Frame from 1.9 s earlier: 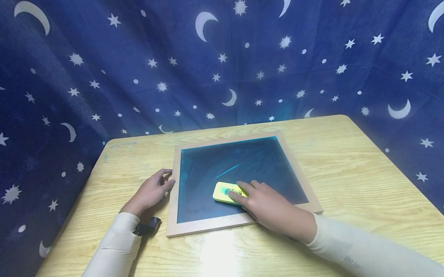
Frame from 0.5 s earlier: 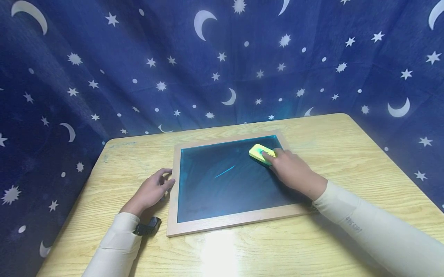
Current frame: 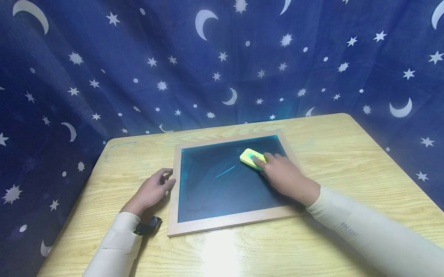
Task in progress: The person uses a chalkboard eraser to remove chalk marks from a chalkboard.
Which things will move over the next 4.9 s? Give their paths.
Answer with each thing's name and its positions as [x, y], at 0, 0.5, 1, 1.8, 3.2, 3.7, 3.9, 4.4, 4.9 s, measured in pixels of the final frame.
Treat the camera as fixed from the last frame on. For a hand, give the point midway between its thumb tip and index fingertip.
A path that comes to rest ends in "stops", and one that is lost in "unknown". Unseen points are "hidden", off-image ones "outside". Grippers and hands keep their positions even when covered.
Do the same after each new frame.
yellow chalkboard eraser: [254, 160] [235, 179] [225, 196] [247, 163] [247, 162] [231, 174] [225, 181] [216, 194] [222, 186]
right hand: [260, 165] [243, 184] [236, 201] [254, 167] [254, 167] [239, 180] [233, 187] [226, 200] [230, 191]

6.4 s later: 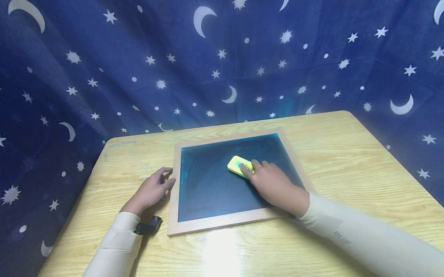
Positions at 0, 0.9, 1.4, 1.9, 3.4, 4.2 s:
yellow chalkboard eraser: [243, 168] [220, 187] [228, 180] [242, 172] [283, 151] hidden
right hand: [251, 172] [228, 192] [237, 185] [249, 177] [291, 156] unknown

